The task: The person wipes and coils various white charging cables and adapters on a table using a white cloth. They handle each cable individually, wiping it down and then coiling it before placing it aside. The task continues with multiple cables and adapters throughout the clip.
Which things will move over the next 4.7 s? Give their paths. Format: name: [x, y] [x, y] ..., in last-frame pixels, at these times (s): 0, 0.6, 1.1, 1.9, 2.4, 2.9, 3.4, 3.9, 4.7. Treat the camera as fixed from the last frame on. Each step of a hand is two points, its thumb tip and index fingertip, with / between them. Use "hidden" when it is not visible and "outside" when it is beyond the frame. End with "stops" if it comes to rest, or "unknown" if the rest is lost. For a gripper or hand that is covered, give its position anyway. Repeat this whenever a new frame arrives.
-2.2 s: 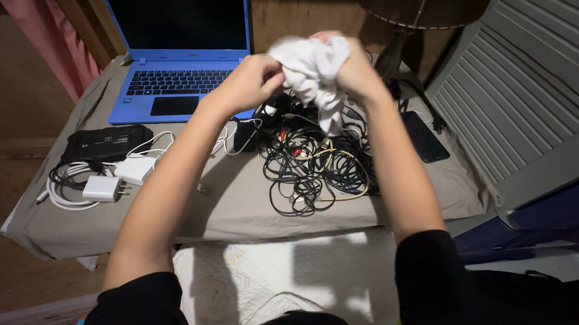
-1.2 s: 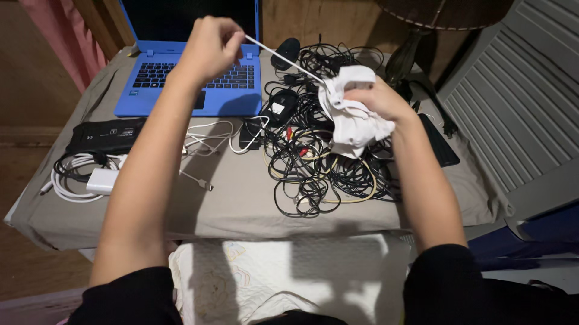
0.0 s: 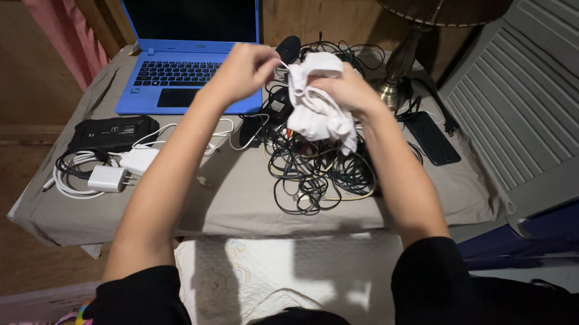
white cloth: [319, 104] [377, 106] [301, 86] [335, 105] [363, 81] [392, 73] [401, 76] [393, 80] [400, 83]
white charging cable: [284, 65] [297, 75] [280, 66] [244, 48] [168, 75] [205, 139] [209, 139] [216, 140] [216, 140]
white charging cable: hidden [339, 135] [339, 135] [339, 135] [339, 135] [339, 135] [339, 135] [372, 136] [343, 88]
left hand: [277, 60]/[278, 61] [246, 63]/[247, 65] [281, 60]/[287, 58] [194, 9]/[202, 13] [146, 24]/[151, 28] [185, 115]/[182, 119] [252, 95]/[254, 93] [358, 130]/[372, 128] [341, 68]/[341, 67]
right hand: [313, 88]/[305, 78] [385, 88]/[382, 79] [295, 72]/[289, 57] [334, 83]/[329, 77] [374, 49]/[367, 48] [410, 40]/[401, 35] [413, 53]/[410, 42] [405, 56]/[404, 44] [407, 55]/[407, 50]

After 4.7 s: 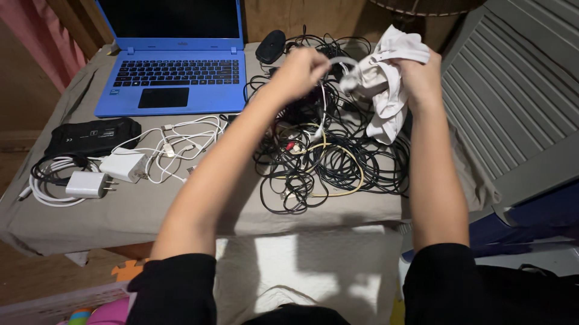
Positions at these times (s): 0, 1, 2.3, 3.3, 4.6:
white cloth: [387, 81] [339, 81] [331, 101] [287, 92] [260, 86]
white charging cable: [324, 90] [281, 63] [251, 71] [246, 52] hidden
left hand: [327, 68]/[327, 66] [268, 70]/[274, 79] [226, 57]/[230, 58] [255, 48]/[252, 45] [238, 64]/[237, 54]
right hand: [393, 53]/[393, 48] [333, 61]/[332, 52] [317, 91]/[315, 87] [280, 68]/[276, 59] [245, 65]/[240, 54]

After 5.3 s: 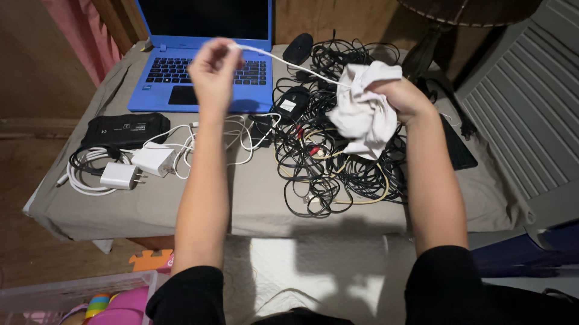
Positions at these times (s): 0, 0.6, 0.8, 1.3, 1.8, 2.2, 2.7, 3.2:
white cloth: [365, 108] [373, 93] [372, 90] [381, 93] [372, 103] [361, 121] [366, 121] [377, 104]
white charging cable: [289, 64] [201, 97] [212, 104] [216, 142] stops
cream-colored cable: [348, 161] [348, 161] [348, 161] [348, 161] [348, 161] [348, 161] [348, 161] [348, 147]
left hand: [234, 47]/[231, 42] [152, 55]/[155, 58] [172, 81]/[177, 81] [222, 104]/[219, 98] [298, 115]/[298, 113] [303, 122]/[303, 122] [301, 123]/[308, 125] [323, 66]/[319, 63]
right hand: [362, 87]/[357, 84] [383, 68]/[377, 60] [384, 64]/[378, 57] [385, 67]/[382, 61] [366, 86]/[369, 78] [346, 111]/[349, 101] [353, 112]/[357, 103] [379, 80]/[381, 74]

